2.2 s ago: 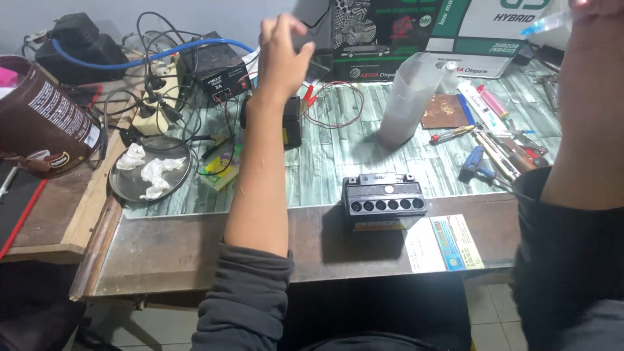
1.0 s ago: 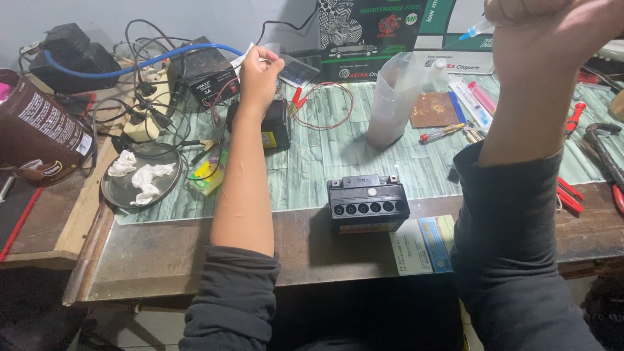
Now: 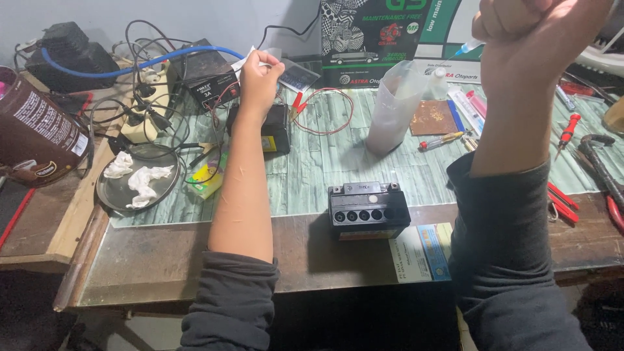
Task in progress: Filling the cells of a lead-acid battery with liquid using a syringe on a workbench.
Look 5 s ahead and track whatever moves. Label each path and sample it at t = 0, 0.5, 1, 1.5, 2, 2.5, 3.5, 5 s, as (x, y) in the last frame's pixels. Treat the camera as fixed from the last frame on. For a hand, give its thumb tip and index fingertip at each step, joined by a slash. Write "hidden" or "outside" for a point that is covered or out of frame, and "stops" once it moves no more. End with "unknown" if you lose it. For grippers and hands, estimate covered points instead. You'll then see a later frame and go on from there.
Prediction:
clear syringe with blue needle hub: (474, 43) (472, 40) (473, 43) (468, 44) (468, 36) (406, 102) (394, 180) (388, 189)
left hand: (280, 66)/(276, 67) (281, 66)/(276, 68) (281, 66)/(276, 68) (281, 65)/(276, 68) (280, 65)/(276, 68) (318, 41)/(313, 37) (389, 183)/(385, 194) (384, 188)/(381, 184)
right hand: outside/(542, 21) outside/(540, 13) outside/(532, 25) outside/(536, 22) outside/(529, 26) (407, 94)/(395, 87) (405, 168)/(410, 164) (394, 180)/(398, 182)

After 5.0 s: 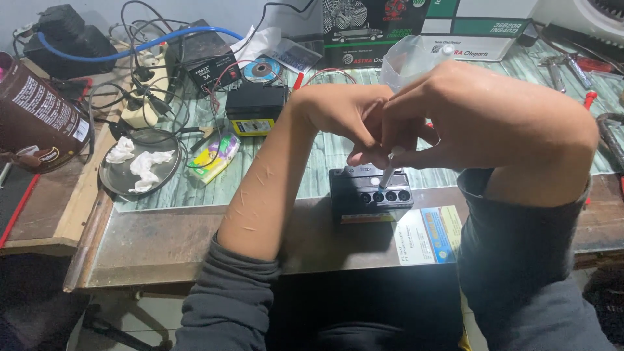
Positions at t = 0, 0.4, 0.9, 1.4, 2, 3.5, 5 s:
clear syringe with blue needle hub: (389, 170) (388, 178) (388, 178) (389, 176) (393, 173) (394, 160) outside
left hand: (385, 169)/(382, 165) (379, 177)/(400, 168) (382, 182)/(389, 179) (385, 178)/(395, 175) (383, 179)/(395, 171) (381, 175)/(402, 173) unknown
right hand: (395, 161)/(400, 163) (396, 166)/(400, 160) (393, 166)/(406, 148) (402, 166)/(409, 144) (406, 162)/(420, 138) (412, 136)/(420, 105) outside

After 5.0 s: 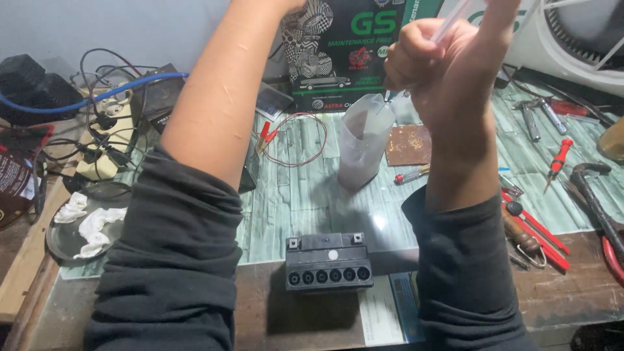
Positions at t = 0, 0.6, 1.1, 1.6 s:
clear syringe with blue needle hub: (429, 44) (405, 53) (394, 78) (425, 53)
right hand: outside/(445, 57) (423, 12)/(418, 68) (416, 33)/(425, 64) (452, 20)/(441, 68)

